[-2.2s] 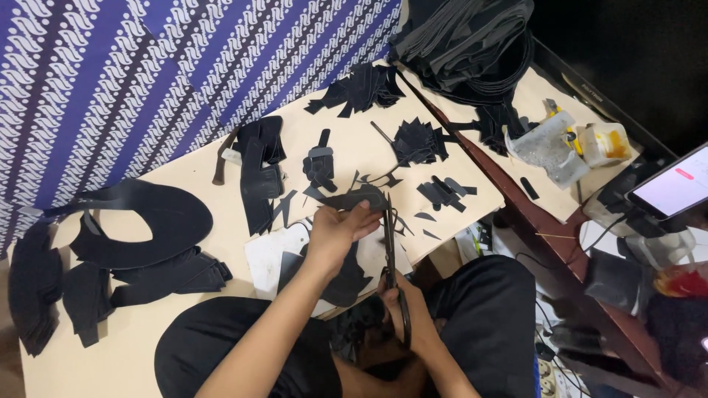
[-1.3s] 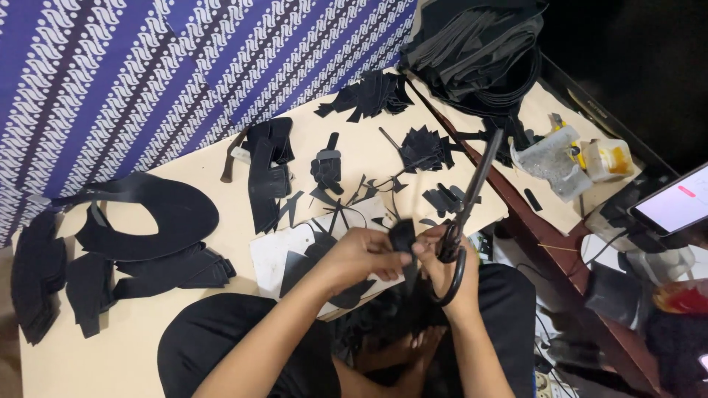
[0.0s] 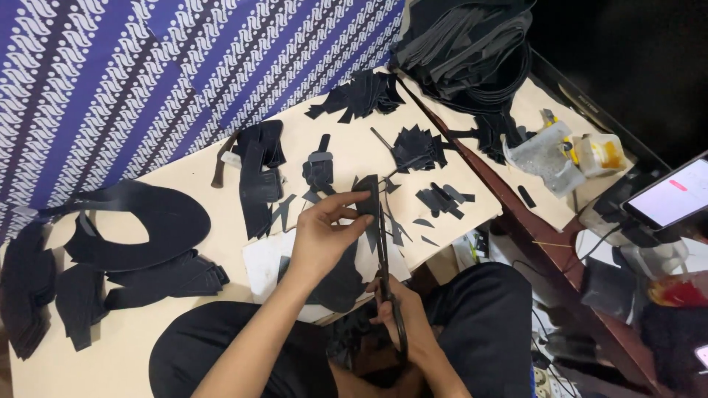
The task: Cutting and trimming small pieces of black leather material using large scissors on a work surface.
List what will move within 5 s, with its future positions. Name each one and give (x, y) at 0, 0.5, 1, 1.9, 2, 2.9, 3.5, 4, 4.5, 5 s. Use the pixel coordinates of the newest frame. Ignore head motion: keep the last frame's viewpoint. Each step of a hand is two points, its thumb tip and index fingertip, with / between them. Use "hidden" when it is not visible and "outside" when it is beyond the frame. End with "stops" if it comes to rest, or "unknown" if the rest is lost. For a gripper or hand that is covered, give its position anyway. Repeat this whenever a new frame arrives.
large black scissors: (385, 271) (389, 271) (390, 275) (394, 277) (399, 275) (397, 272) (394, 275) (390, 282) (394, 280) (385, 278)
small black leather piece: (367, 197) (372, 203) (373, 205) (381, 217) (385, 220) (384, 230) (374, 224) (360, 225) (354, 216) (357, 209)
left hand: (369, 217)/(368, 195) (373, 221)/(373, 198) (374, 222)/(372, 199) (383, 232)/(381, 202) (390, 236)/(389, 207) (387, 227)/(373, 243) (374, 218)/(376, 228) (365, 228)/(366, 223) (334, 185)/(325, 194) (369, 215)/(363, 207)
right hand: (385, 302)/(366, 294) (385, 300)/(375, 301) (382, 294)/(384, 311) (391, 298)/(387, 309) (396, 294)/(387, 303) (398, 288)/(377, 296) (397, 295)/(385, 314) (397, 303)/(387, 322) (398, 297)/(390, 325) (378, 293)/(372, 317)

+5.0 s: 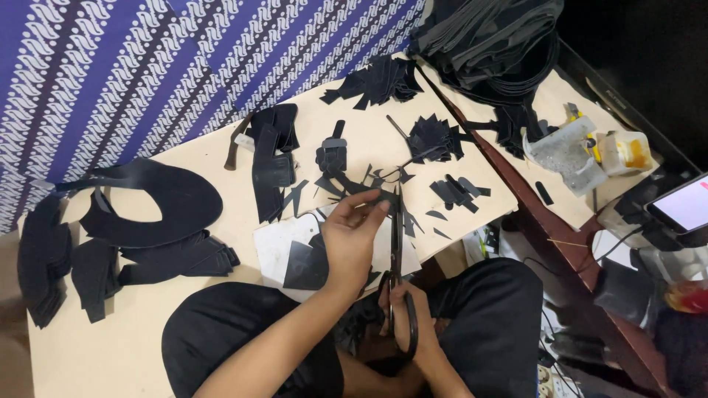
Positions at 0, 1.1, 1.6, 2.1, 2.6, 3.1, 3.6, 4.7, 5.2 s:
small black leather piece: (374, 197) (383, 190) (384, 185) (384, 187) (401, 201) (397, 209) (395, 213) (383, 209) (372, 209)
left hand: (385, 204)/(380, 196) (386, 204)/(379, 187) (387, 205)/(382, 187) (386, 206)/(381, 185) (402, 221)/(401, 201) (396, 214)/(393, 225) (392, 210)/(390, 220) (397, 214)/(392, 226) (394, 214)/(391, 220)
right hand: (390, 283)/(382, 307) (402, 286)/(388, 304) (395, 281)/(393, 308) (394, 281)/(397, 311) (411, 280)/(399, 300) (406, 286)/(389, 297) (409, 285)/(391, 301) (403, 289)/(389, 304) (411, 288)/(392, 304)

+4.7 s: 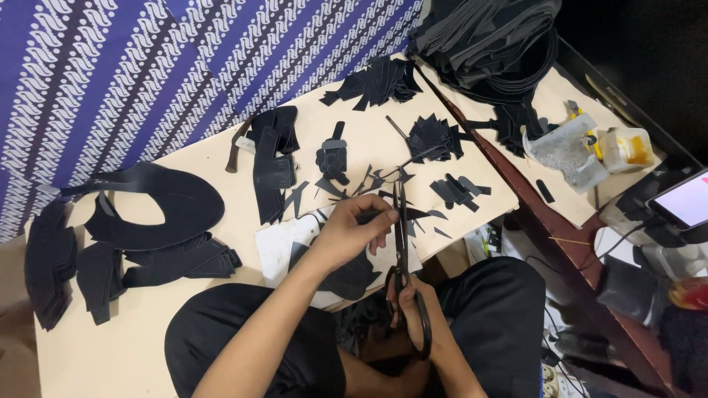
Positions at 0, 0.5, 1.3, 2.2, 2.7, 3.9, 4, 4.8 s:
large black scissors: (403, 266) (404, 267) (401, 270) (422, 258) (419, 259) (414, 263) (399, 274) (401, 264)
small black leather piece: (382, 209) (371, 209) (372, 193) (333, 181) hidden hidden hidden hidden
pointed black leather piece with traced outlines: hidden hidden hidden hidden hidden (363, 156) (356, 150) (379, 168)
left hand: (395, 214)/(391, 226) (393, 213)/(390, 219) (385, 207)/(376, 217) (337, 180)/(316, 178) (347, 258)/(347, 228) (370, 195)/(365, 168) (366, 193)/(360, 164) (385, 208)/(383, 180)
right hand: (403, 288)/(390, 304) (411, 287)/(393, 303) (398, 290)/(401, 311) (419, 268)/(418, 298) (412, 265)/(419, 294) (417, 294)/(387, 264) (386, 304)/(373, 280) (403, 300)/(389, 298)

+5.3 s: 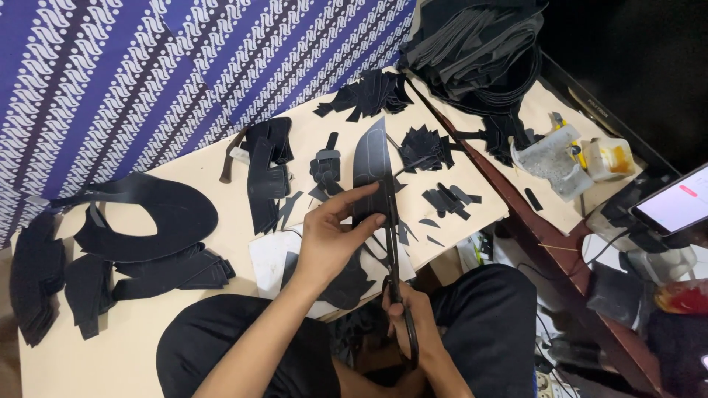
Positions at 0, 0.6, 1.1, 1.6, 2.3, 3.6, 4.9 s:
large black scissors: (395, 273) (394, 277) (403, 272) (403, 273) (410, 268) (401, 277) (392, 278)
pointed black leather piece with traced outlines: (372, 177) (369, 177) (387, 193) (387, 194) (405, 204) (390, 208) (383, 210)
left hand: (380, 216)/(376, 188) (375, 211)/(371, 180) (390, 224)/(387, 194) (390, 223)/(385, 187) (391, 231)/(389, 184) (360, 206)/(331, 150) (375, 219)/(368, 197)
right hand: (395, 307)/(387, 311) (385, 297)/(392, 314) (399, 298)/(392, 306) (393, 293)/(391, 310) (418, 291)/(391, 299) (408, 296)/(395, 318) (392, 296)/(379, 314)

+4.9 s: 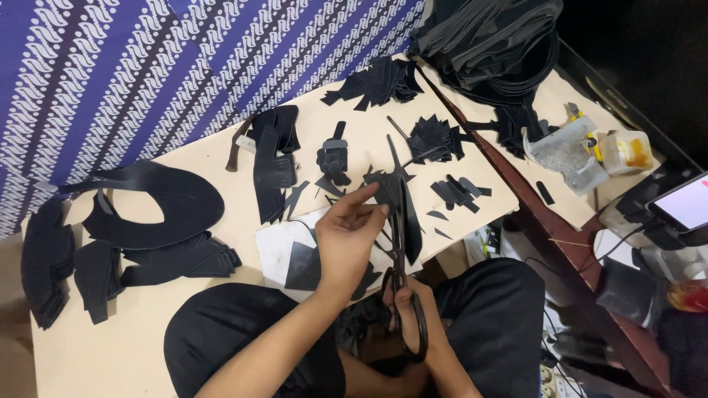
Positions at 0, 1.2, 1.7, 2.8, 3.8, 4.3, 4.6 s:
pointed black leather piece with traced outlines: (392, 201) (392, 208) (395, 206) (386, 210) (374, 216) (366, 194) (366, 189)
left hand: (383, 210)/(376, 187) (392, 217)/(392, 189) (392, 204)/(386, 194) (385, 204)/(386, 212) (394, 213)/(389, 223) (382, 199)/(382, 210) (380, 200)/(379, 206)
right hand: (400, 289)/(386, 306) (396, 282)/(393, 300) (392, 274)/(396, 299) (408, 294)/(394, 308) (414, 282)/(388, 303) (410, 284)/(393, 307) (400, 283)/(396, 308)

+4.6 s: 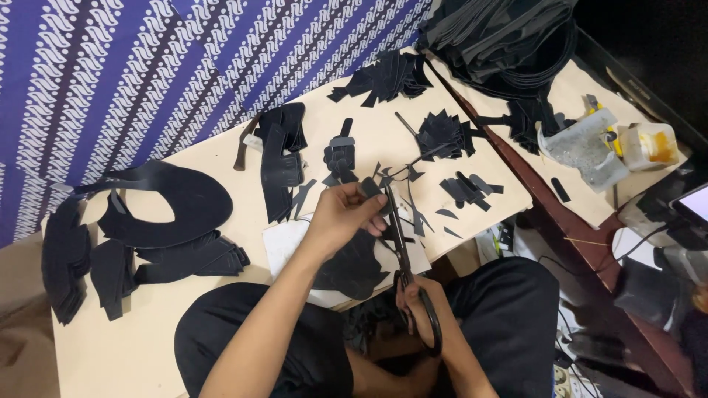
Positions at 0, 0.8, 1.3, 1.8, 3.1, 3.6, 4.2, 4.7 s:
large black scissors: (405, 268) (446, 247) (460, 251) (396, 270) (390, 281) (389, 277) (399, 274) (409, 265)
pointed black leather piece with traced outlines: (371, 189) (340, 171) hidden hidden hidden hidden hidden hidden
jagged black leather offcut: hidden (400, 241) (417, 239) (394, 194) (365, 206) (355, 199) (385, 187) (398, 192)
left hand: (385, 199)/(384, 206) (343, 181)/(333, 173) (407, 237)/(401, 228) (381, 200)/(374, 191) (357, 203)/(369, 181) (352, 197)/(362, 171) (383, 198)/(373, 164) (396, 211)/(398, 191)
right hand: (406, 283)/(402, 308) (449, 249)/(432, 285) (463, 263)/(442, 285) (395, 282)/(386, 287) (390, 295)/(389, 308) (391, 301)/(390, 314) (395, 291)/(378, 288) (412, 295)/(393, 296)

